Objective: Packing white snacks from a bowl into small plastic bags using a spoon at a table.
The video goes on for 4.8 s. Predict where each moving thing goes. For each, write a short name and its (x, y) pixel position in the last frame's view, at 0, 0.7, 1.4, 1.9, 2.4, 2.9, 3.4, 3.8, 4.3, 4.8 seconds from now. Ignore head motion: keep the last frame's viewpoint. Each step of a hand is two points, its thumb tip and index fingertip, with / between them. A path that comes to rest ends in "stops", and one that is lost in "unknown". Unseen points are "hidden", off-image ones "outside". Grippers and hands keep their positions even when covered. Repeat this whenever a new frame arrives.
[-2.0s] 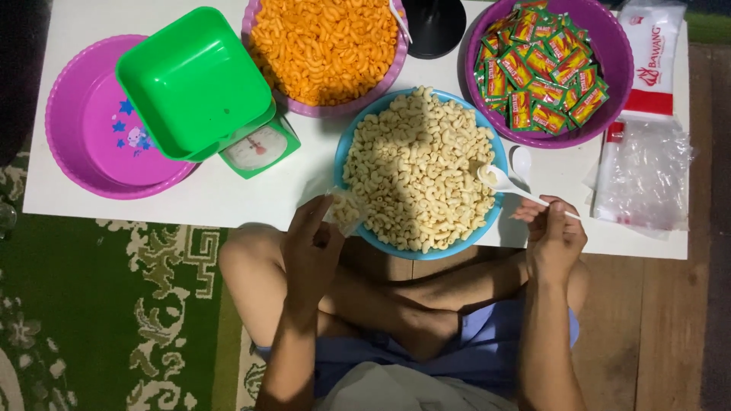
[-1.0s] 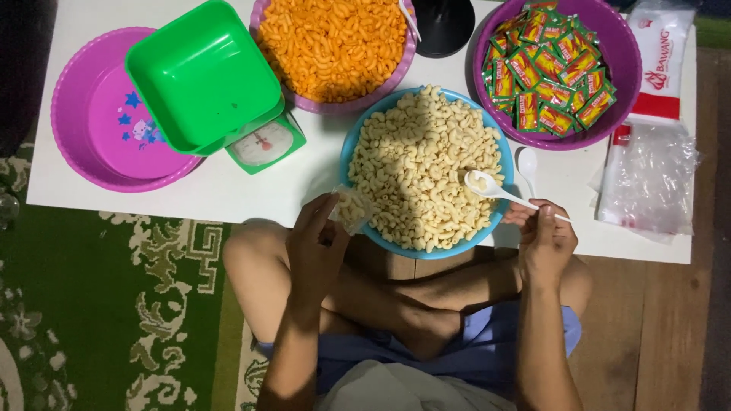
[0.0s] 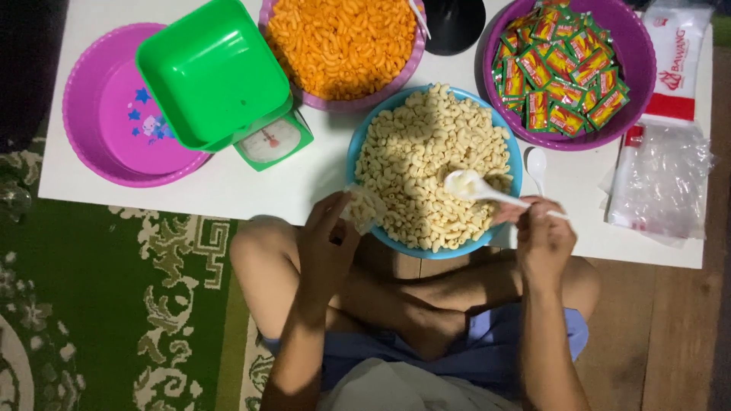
white plastic spoon: (493, 194) (484, 206) (528, 189) (524, 187) (530, 185) (528, 178) (523, 180) (525, 185) (445, 215) (434, 224)
right hand: (533, 201)/(517, 196) (527, 235)/(492, 229) (544, 199)/(529, 192) (558, 198)/(542, 191) (560, 199)/(547, 190) (556, 192)/(543, 182) (556, 193)/(544, 185) (562, 196)/(550, 191) (482, 223)/(473, 228) (468, 266)/(448, 246)

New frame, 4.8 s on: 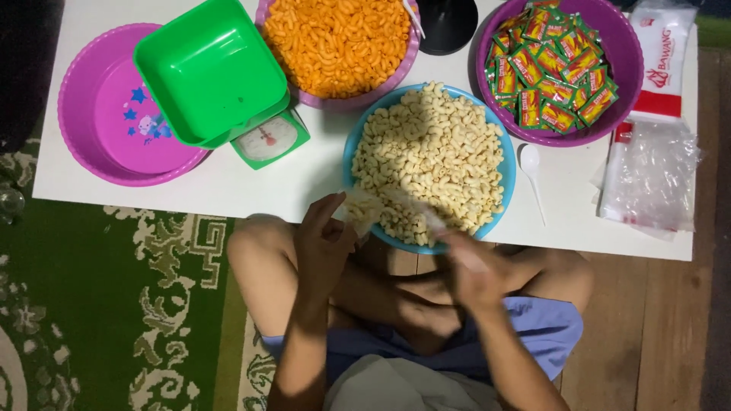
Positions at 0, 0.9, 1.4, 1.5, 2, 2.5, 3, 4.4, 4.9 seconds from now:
white plastic spoon: (434, 223) (519, 181) (527, 179) stops
small clear plastic snack bag: (361, 212) (343, 216) (318, 197) (314, 194) (313, 204) (315, 211) (324, 204) (318, 200) (312, 196)
green and yellow seasoning sachet: (529, 110) (529, 110) (529, 110) (529, 110) (529, 110) (529, 110) (539, 107) (321, 213) (320, 195)
left hand: (346, 223)/(341, 191) (334, 210)/(335, 205) (306, 203)/(305, 206) (304, 204)/(302, 202) (290, 207)/(288, 216) (292, 217)/(288, 227) (300, 215)/(308, 202) (303, 213)/(307, 190) (300, 204)/(300, 183)
right hand: (468, 263)/(448, 243) (536, 181)/(527, 187) (436, 241)/(430, 241) (354, 218)/(367, 207) (334, 198)/(338, 202) (341, 207)/(342, 206) (576, 94)/(579, 86) (326, 216)/(334, 207) (333, 200)/(327, 196)

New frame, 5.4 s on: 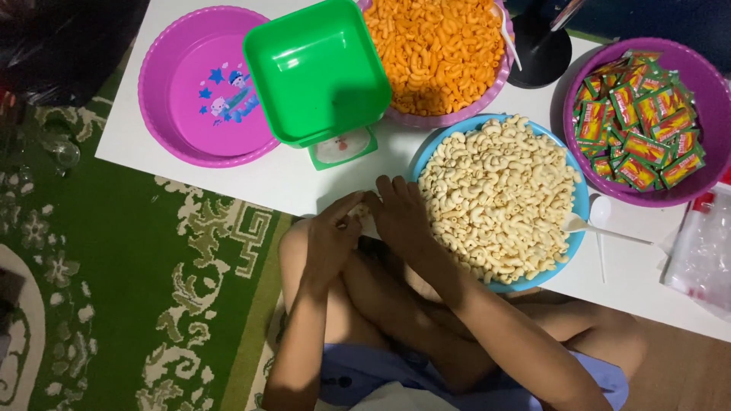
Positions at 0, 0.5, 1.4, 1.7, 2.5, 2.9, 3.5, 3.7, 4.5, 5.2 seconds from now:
white plastic spoon: (598, 229) (598, 229) (603, 231) (603, 233) (598, 235) (488, 213) (409, 200) (397, 206) (477, 218) (599, 214)
small clear plastic snack bag: (363, 213) (366, 213) (382, 202) (386, 199) (381, 202) (381, 204) (380, 208) (378, 209) (381, 206) (386, 201)
left hand: (356, 218)/(360, 193) (358, 216)/(362, 190) (360, 220)/(369, 192) (364, 216)/(372, 188) (366, 224)/(373, 191) (369, 217)/(373, 191) (363, 216)/(366, 189) (364, 214)/(365, 184) (367, 219)/(370, 191) (369, 213)/(379, 184)
right hand: (372, 197)/(373, 201) (376, 200)/(370, 199) (623, 235)/(609, 233) (631, 243)/(613, 238) (641, 250)/(627, 244) (528, 214)/(512, 211) (431, 200)/(421, 195) (416, 212)/(405, 206) (496, 237)/(493, 233) (630, 224)/(611, 218)

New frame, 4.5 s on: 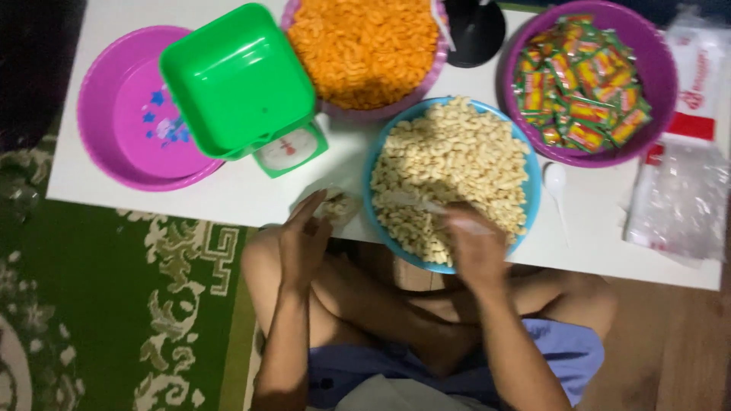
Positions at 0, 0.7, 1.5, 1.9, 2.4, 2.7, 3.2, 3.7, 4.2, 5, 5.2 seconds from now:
white plastic spoon: (428, 207) (545, 186) (548, 191) (407, 196) (345, 215) (384, 210) (359, 204) (454, 194) (561, 181) (540, 185) (542, 183)
right hand: (450, 222)/(447, 219) (576, 191)/(559, 189) (594, 197)/(577, 194) (426, 189)/(419, 188) (359, 226)/(354, 219) (402, 192)/(379, 190) (347, 206)/(359, 221) (394, 224)/(377, 219) (586, 185)/(573, 188) (566, 191)/(544, 188) (576, 192)/(552, 187)

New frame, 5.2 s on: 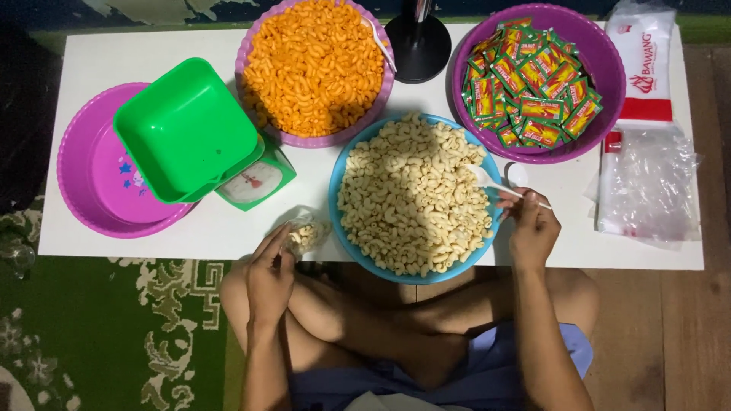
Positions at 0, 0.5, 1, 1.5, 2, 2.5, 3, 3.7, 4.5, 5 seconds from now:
white plastic spoon: (503, 188) (506, 189) (506, 184) (373, 224) (306, 238) (491, 185) (505, 184) (505, 182) (505, 197) (366, 229)
left hand: (286, 251)/(291, 223) (285, 250)/(289, 222) (283, 252)/(287, 222) (288, 251)/(286, 224) (282, 248)/(276, 219) (292, 254)/(288, 226) (287, 249)/(286, 221) (287, 250)/(285, 221) (283, 251)/(284, 219) (291, 254)/(290, 223)
right hand: (536, 193)/(513, 191) (546, 193)/(525, 191) (551, 190)/(530, 187) (411, 216)/(399, 220) (326, 247)/(318, 243) (528, 206)/(515, 198) (529, 195)/(512, 186) (543, 189)/(522, 184) (550, 199)/(529, 197) (404, 218)/(392, 223)

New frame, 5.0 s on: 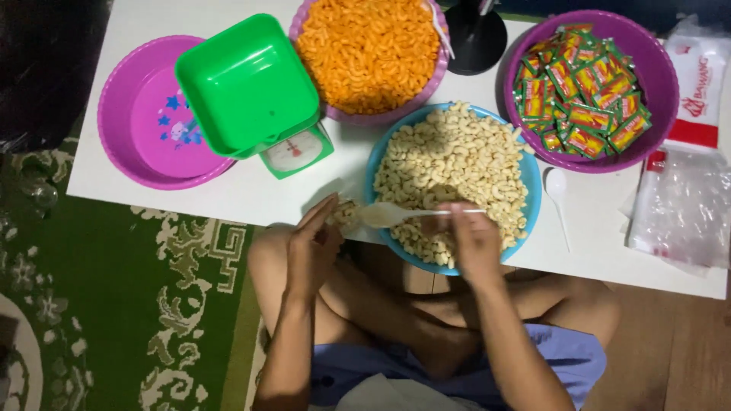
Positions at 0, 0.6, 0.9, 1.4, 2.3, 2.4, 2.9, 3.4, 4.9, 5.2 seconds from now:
white plastic spoon: (411, 213) (383, 218) (358, 211) (434, 195) (580, 165) (572, 161) (562, 157) (560, 175) (534, 198) (419, 215)
small clear plastic snack bag: (346, 213) (331, 211) (334, 216) (343, 228) (349, 220) stops
left hand: (331, 228)/(335, 197) (316, 228)/(314, 196) (315, 230)/(318, 198) (325, 237)/(329, 208) (328, 233)/(333, 208) (330, 233)/(335, 207) (328, 234)/(336, 205) stops
right hand: (453, 208)/(437, 211) (412, 224)/(399, 207) (357, 209)/(363, 210) (362, 215)/(369, 233) (609, 185)/(593, 178) (595, 183)/(583, 174) (575, 170)/(570, 155) (591, 189)/(574, 180) (592, 204)/(561, 202) (464, 212)/(442, 218)

